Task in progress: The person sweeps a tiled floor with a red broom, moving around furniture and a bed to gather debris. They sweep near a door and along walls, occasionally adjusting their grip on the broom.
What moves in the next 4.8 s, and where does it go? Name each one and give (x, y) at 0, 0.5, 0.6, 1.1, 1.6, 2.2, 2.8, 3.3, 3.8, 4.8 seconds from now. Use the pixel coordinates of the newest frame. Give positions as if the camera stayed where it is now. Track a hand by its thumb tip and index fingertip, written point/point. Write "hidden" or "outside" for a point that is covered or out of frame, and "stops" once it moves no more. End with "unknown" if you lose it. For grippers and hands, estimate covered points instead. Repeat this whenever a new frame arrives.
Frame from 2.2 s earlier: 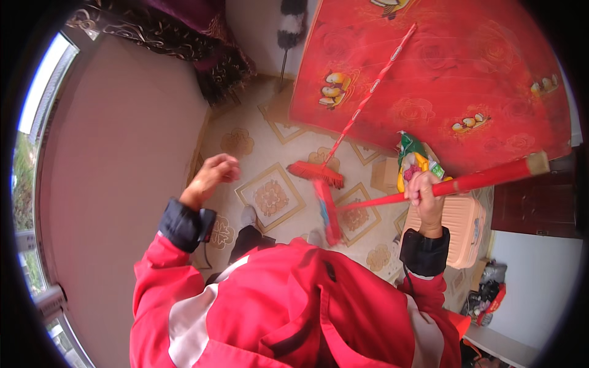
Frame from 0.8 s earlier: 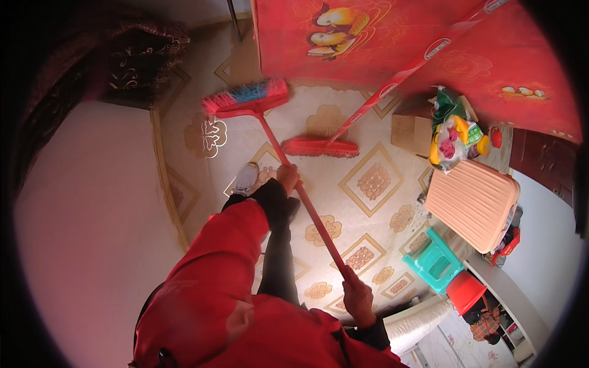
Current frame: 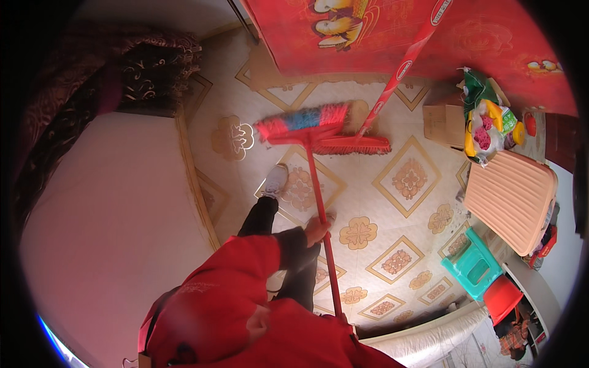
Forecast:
red broom with pink and blue bristles: (319, 202) (251, 154) (246, 147) (262, 162) (262, 170) (270, 191) (323, 229) (307, 230) (303, 273) (370, 282)
left hand: (329, 222)/(328, 228) (260, 152)/(262, 159) (246, 125)/(248, 130) (268, 154)/(264, 157) (277, 178)/(276, 180) (289, 202)/(288, 205) (341, 233)/(340, 239) (312, 221)/(310, 226) (310, 262)/(311, 269) (375, 274)/(376, 278)
right hand: (338, 329)/(346, 313) (320, 302)/(325, 282) (302, 267)/(305, 244) (319, 274)/(321, 254) (335, 287)/(337, 268) (356, 309)/(359, 290) (399, 329)/(401, 315) (366, 315)/(365, 302) (367, 346)/(366, 333) (424, 328)/(423, 321)

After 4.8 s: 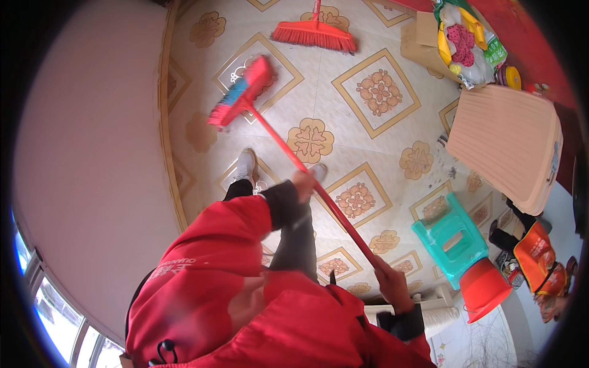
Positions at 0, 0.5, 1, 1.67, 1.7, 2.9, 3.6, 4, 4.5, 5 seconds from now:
red broom with pink and blue bristles: (302, 168) (404, 190) (392, 167) (404, 100) (396, 89) (378, 63) (317, 23) (387, 112) (433, 168) (452, 201)
all-red broom with labelled handle: (318, 11) (318, 11) (318, 11) hidden hidden (163, 44) (124, 70) (141, 56) outside outside
left hand: (314, 172)/(316, 179) (415, 208)/(409, 213) outside unknown
right hand: (378, 271)/(378, 258) (447, 321)/(453, 311) (410, 234)/(416, 218) (457, 177)/(455, 155) (453, 162)/(450, 139) (401, 106)/(399, 93) (357, 50)/(349, 40) (411, 161)/(409, 146) (445, 209)/(446, 192) (455, 242)/(460, 226)

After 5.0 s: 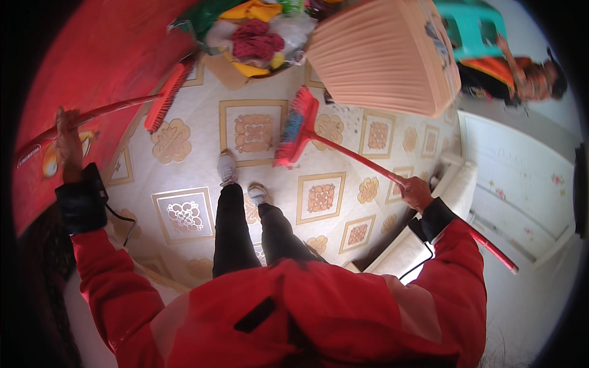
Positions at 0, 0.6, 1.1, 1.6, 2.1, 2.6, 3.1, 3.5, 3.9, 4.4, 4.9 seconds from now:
red broom with pink and blue bristles: (373, 166) (326, 231) (311, 207) (327, 225) (333, 223) (344, 227) (387, 191) (389, 213) (371, 236) (406, 176) (374, 246)
all-red broom with labelled handle: (101, 111) (171, 77) stops
left hand: (58, 114)/(69, 109) (76, 104)/(70, 97) (225, 182)/(220, 178) (243, 191)/(234, 190) (254, 182)/(246, 182) (308, 148)/(298, 146) (346, 155)/(337, 152) (383, 211)/(376, 212) (362, 247)/(358, 248) (400, 160)/(400, 159) (371, 245)/(370, 242)
right hand: (399, 185)/(393, 173) (336, 278)/(338, 268) (304, 248)/(308, 242) (314, 263)/(320, 256) (320, 266)/(324, 259) (327, 277)/(331, 270) (369, 220)/(374, 215) (369, 250)/(374, 244) (364, 290)/(365, 285) (382, 226)/(386, 221) (363, 256)/(364, 256)

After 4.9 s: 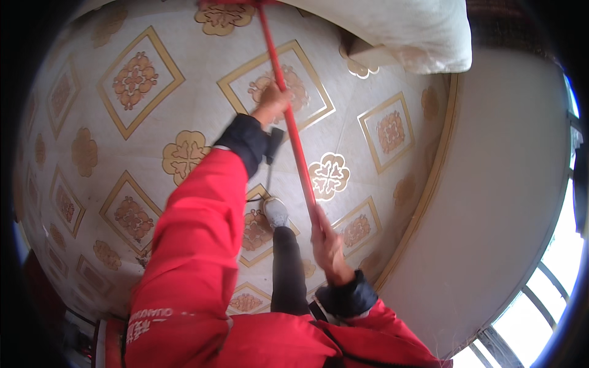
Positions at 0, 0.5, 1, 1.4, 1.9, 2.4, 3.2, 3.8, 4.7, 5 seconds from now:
red broom with pink and blue bristles: (289, 115) (347, 204) (508, 202) hidden hidden hidden hidden hidden hidden hidden
left hand: (289, 91)/(285, 93) (359, 209)/(360, 212) (479, 166)/(484, 172) (253, 30)/(253, 29) (40, 146)/(43, 143) unknown
right hand: (317, 230)/(318, 210) (421, 318)/(423, 312) unknown

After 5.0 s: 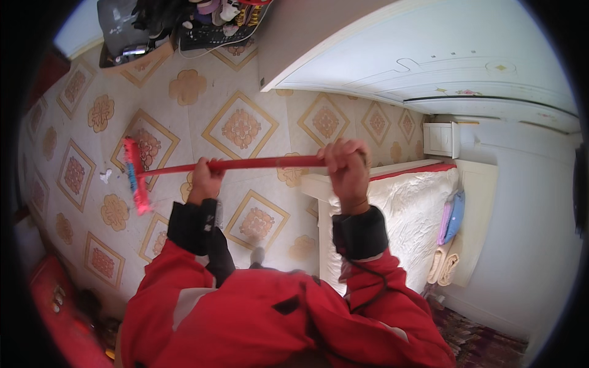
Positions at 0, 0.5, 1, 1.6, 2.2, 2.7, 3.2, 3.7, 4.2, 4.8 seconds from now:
red broom with pink and blue bristles: (235, 164) (368, 154) (413, 115) (318, 124) (283, 125) (224, 142) (248, 112) (228, 118) (200, 118) (247, 136)
left hand: (208, 158)/(210, 158) (324, 142)/(329, 144) (384, 111)/(386, 112) (317, 126)/(319, 127) (302, 131)/(304, 136) (235, 144)/(237, 148) (258, 117)/(258, 120) (239, 124)/(239, 127) (209, 122)/(211, 127) (264, 142)/(264, 147)
right hand: (346, 147)/(350, 150) (493, 184)/(492, 183) (458, 107)/(458, 109) (429, 142)/(426, 140) (388, 170)/(383, 162) (335, 163)/(330, 156) (330, 169)/(327, 163) (317, 167)/(314, 162) (288, 148)/(283, 142) (349, 189)/(347, 185)

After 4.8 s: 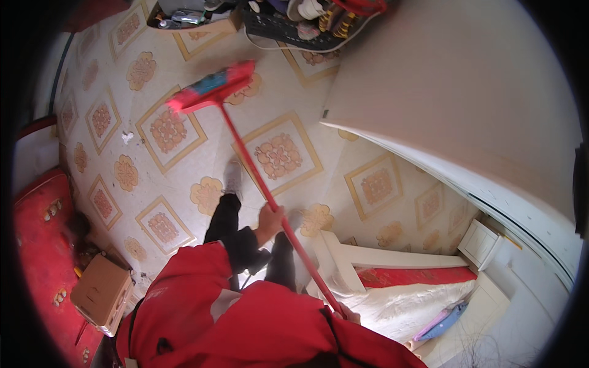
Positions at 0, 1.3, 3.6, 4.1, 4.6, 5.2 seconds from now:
red broom with pink and blue bristles: (265, 191) (297, 203) hidden hidden hidden (69, 139)
left hand: (283, 207)/(280, 210) (316, 235)/(313, 242) unknown
right hand: (335, 311)/(337, 303) (346, 327)/(346, 319) unknown

